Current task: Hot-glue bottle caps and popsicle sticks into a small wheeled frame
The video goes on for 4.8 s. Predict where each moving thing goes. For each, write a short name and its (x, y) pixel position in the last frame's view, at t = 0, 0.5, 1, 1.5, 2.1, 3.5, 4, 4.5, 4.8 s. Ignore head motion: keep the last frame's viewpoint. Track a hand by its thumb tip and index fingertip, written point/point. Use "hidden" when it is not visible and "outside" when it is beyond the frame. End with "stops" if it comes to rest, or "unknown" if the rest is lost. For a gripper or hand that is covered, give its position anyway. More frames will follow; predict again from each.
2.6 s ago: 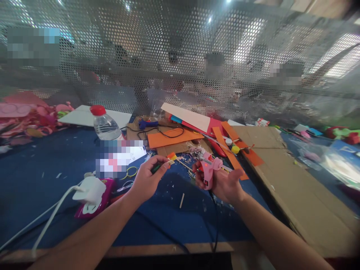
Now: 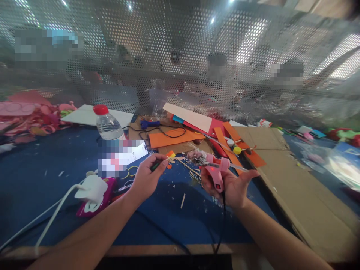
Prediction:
pink hot glue gun: (213, 166) (215, 164) (214, 165) (213, 169) (211, 171) (211, 171) (209, 171) (210, 174) (210, 177)
right hand: (259, 168)/(196, 171) (238, 172)/(202, 170) (202, 170)/(204, 179) (199, 178)/(205, 186) (192, 181)/(206, 190) (192, 181)/(202, 186) (193, 181)/(199, 184) (191, 184)/(203, 189) (193, 187)/(192, 185)

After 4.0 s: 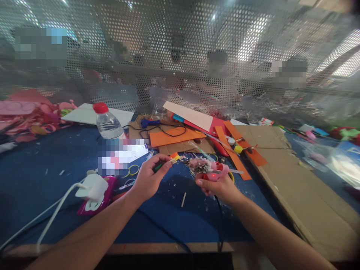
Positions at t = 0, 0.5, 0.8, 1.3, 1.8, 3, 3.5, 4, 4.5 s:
pink hot glue gun: (210, 170) (211, 172) (211, 175) (206, 176) (207, 170) (212, 170) (213, 174) (209, 192) (207, 197)
wooden stick frame with bottle-cap wheels: (169, 161) (169, 161) (169, 161) (168, 161) (171, 163) (175, 166) (173, 166) (172, 167) (172, 169)
left hand: (172, 161)/(171, 162) (172, 161)/(171, 163) (172, 161)/(171, 162) (171, 161)/(171, 162) (172, 161)/(171, 164) (176, 165)/(175, 168) (174, 164)/(174, 165) (174, 172)/(177, 170) (173, 179)/(170, 182)
right hand: (194, 180)/(200, 183) (192, 183)/(204, 187) (193, 185)/(193, 184) (195, 188)/(187, 180) (195, 181)/(198, 183) (199, 175)/(203, 181) (200, 182)/(194, 177) (198, 196)/(196, 193) (200, 203)/(194, 198)

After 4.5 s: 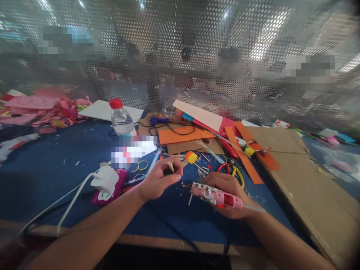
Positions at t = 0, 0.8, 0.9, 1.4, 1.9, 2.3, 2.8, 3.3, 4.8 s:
pink hot glue gun: (216, 197) (215, 190) (215, 191) (214, 191) (218, 187) (222, 185) (228, 178) (228, 177) (223, 170)
wooden stick frame with bottle-cap wheels: (181, 166) (185, 172) (185, 172) (186, 173) (180, 164) stops
left hand: (182, 175)/(180, 178) (180, 186)/(182, 187) (180, 186)/(182, 188) (181, 187)/(180, 190) (176, 177)/(175, 175) (178, 174)/(177, 172) (188, 174)/(180, 173) (190, 170)/(182, 174) (184, 171)/(189, 161)
right hand: (208, 201)/(202, 196) (206, 197)/(204, 197) (206, 196)/(205, 198) (205, 197)/(201, 197) (207, 194)/(197, 192) (210, 192)/(199, 186) (213, 184)/(206, 175) (213, 184)/(207, 174) (208, 176)/(210, 179)

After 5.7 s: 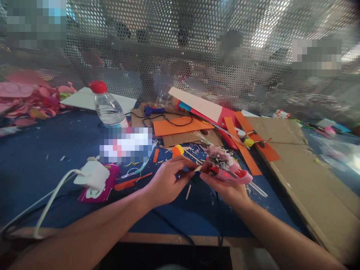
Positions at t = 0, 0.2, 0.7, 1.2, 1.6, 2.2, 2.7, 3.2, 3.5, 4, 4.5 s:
right hand: (200, 172)/(202, 170) (200, 170)/(203, 172) (203, 168)/(205, 170) (200, 168)/(203, 171) (202, 168)/(204, 170) (201, 168)/(204, 172) (203, 169)/(206, 172) (203, 168)/(206, 167) (201, 167)/(203, 168) (204, 167)/(204, 170) (206, 163)/(206, 168)

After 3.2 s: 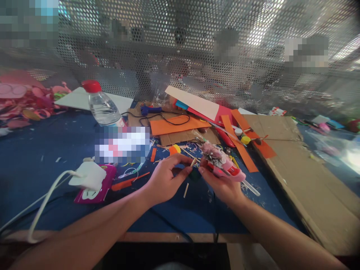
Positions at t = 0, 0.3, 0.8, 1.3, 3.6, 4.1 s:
pink hot glue gun: (222, 164) (222, 165) (221, 164) (224, 162) (223, 173) (222, 173)
left hand: (192, 168)/(194, 165) (194, 170)/(197, 167) (195, 171)/(199, 169) (193, 168)/(195, 167) (196, 183)/(197, 166) (195, 183)/(197, 167)
right hand: (200, 167)/(203, 165) (198, 166)/(200, 167) (201, 166)/(200, 168) (203, 162)/(203, 167) (194, 175)/(199, 173) (193, 176)/(198, 175)

